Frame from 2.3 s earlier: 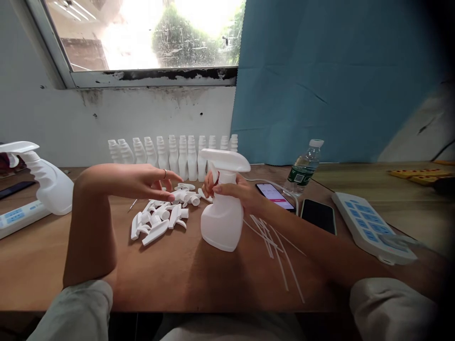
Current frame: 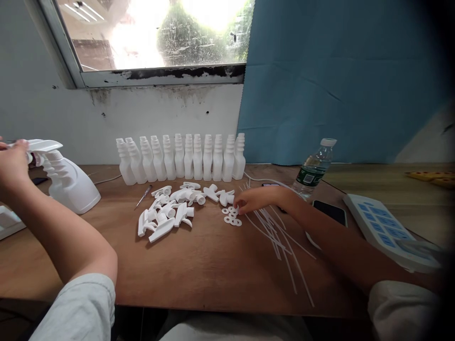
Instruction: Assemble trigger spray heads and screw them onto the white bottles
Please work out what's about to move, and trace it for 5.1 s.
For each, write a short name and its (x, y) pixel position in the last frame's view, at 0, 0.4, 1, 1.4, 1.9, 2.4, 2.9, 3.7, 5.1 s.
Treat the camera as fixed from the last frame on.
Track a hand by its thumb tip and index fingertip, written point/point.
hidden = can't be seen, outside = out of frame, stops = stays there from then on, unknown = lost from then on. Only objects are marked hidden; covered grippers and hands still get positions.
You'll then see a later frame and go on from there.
white trigger spray head: hidden hidden (193, 193) (213, 208) (219, 218) (218, 220) (220, 221) (221, 222) (224, 218)
small white ring gasket: hidden hidden hidden (227, 190) (218, 213) (220, 216) hidden hidden hidden
right hand: (295, 212)/(292, 211) (295, 214)/(290, 211) (289, 213)/(287, 210) (284, 195)/(283, 196) (280, 218)/(272, 220) (280, 225)/(274, 216) (280, 228)/(273, 220) (280, 228)/(275, 223) (313, 197)/(316, 204)

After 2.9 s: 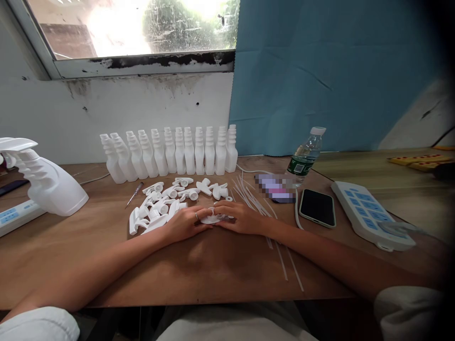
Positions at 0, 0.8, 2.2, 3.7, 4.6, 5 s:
thin white dip tube: hidden hidden hidden (281, 149) (239, 174) (232, 168)
right hand: (273, 222)/(266, 214) (273, 222)/(268, 217) (306, 189)/(308, 196) (319, 155)/(318, 162) (265, 197)/(266, 206) (264, 202)/(267, 208)

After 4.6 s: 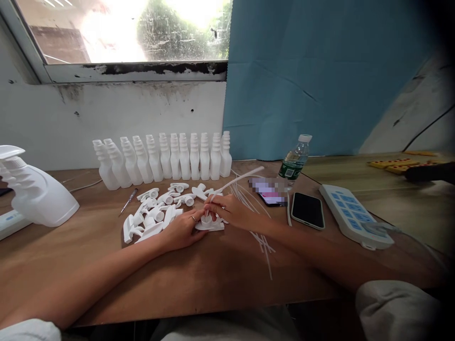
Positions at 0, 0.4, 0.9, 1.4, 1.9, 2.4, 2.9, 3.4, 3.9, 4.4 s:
white plastic bottle: (105, 169) (105, 169) (105, 169) (105, 169) (105, 169) (93, 171) (79, 135) (127, 169) (160, 183) (206, 202)
white trigger spray head: (210, 224) (209, 222) (208, 226) (207, 221) (245, 189) (257, 178) (268, 171) (267, 172) (255, 173) (244, 143)
thin white dip tube: (235, 181) (228, 175) (205, 196) (196, 181) (194, 156) (215, 151) (225, 139) (213, 158) (215, 178) hidden
left hand: (259, 230)/(263, 214) (258, 229)/(264, 212) (259, 229)/(263, 218) (263, 223)/(261, 217) (186, 142)/(188, 147) (170, 170)/(164, 166) (151, 139)/(132, 133) (188, 171)/(189, 153) (214, 181)/(218, 168) (254, 206)/(258, 187)
right hand: (260, 203)/(262, 212) (260, 208)/(263, 214) (258, 211)/(266, 217) (262, 221)/(259, 204) (294, 189)/(305, 187) (307, 178)/(315, 178) (319, 168)/(324, 166) (322, 166)/(329, 165) (309, 167)/(312, 161) (290, 139)/(287, 138)

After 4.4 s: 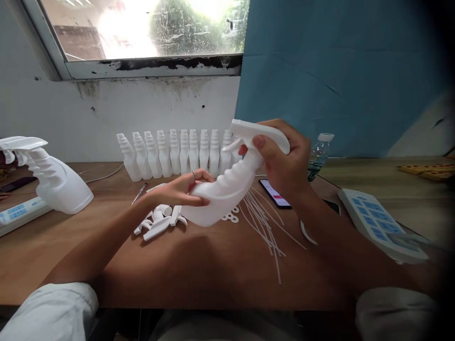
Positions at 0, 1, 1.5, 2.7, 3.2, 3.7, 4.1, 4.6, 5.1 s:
white plastic bottle: (217, 196) (218, 214) (211, 218) stops
white trigger spray head: (256, 138) (221, 158) (215, 162) (214, 164) stops
left hand: (263, 203)/(268, 184) (271, 155)/(259, 155) (266, 160)/(255, 159) (264, 161)/(252, 161) (242, 175)/(248, 147) (225, 202)/(237, 184) (241, 182)/(244, 171) (247, 157)/(249, 159) (252, 160)/(249, 163)
right hand: (306, 135)/(302, 134) (287, 152)/(262, 171) (273, 178)/(264, 176) (271, 179)/(260, 182) (258, 188)/(251, 185) (259, 195)/(244, 177) (260, 197)/(256, 196) (260, 198)/(256, 203) (260, 199)/(261, 204)

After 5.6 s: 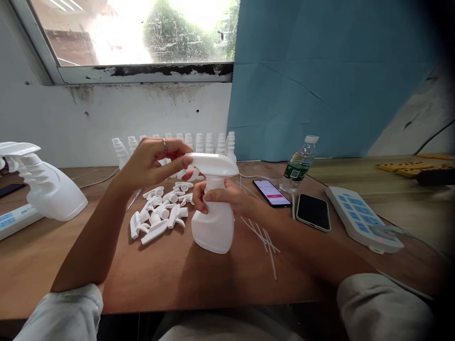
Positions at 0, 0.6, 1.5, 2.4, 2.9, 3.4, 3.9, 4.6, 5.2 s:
white plastic bottle: (213, 221) (213, 222) hidden hidden (87, 190) stops
white trigger spray head: (213, 166) (211, 166) hidden hidden hidden (56, 148) stops
white trigger spray head: hidden hidden hidden hidden hidden (181, 207) (202, 227) (216, 236) (216, 236)
small white ring gasket: hidden hidden hidden hidden hidden hidden (228, 212) (218, 221) (218, 228)
right hand: (258, 199)/(258, 204) (258, 198)/(256, 202) (280, 198)/(270, 177) (295, 202)/(287, 190) (288, 211)/(280, 210) (283, 218)/(272, 216) (283, 216)/(279, 216) (279, 226)/(273, 227) (277, 235)/(271, 230)

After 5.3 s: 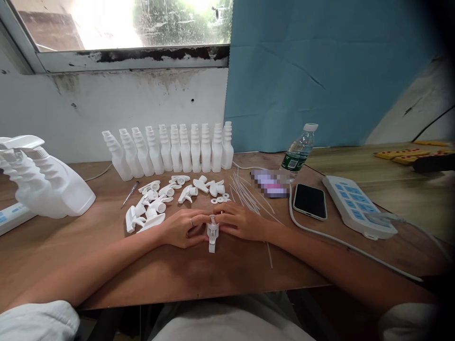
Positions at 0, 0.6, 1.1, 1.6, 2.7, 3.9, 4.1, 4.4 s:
thin white dip tube: hidden hidden hidden hidden (246, 162) (227, 182) (224, 182) (220, 186)
left hand: (262, 237)/(267, 222) (264, 237)/(269, 223) (265, 231)/(268, 221) (266, 229)/(265, 217) (266, 231)/(268, 218) (271, 237)/(276, 219) (271, 238)/(277, 220) (271, 240)/(277, 224)

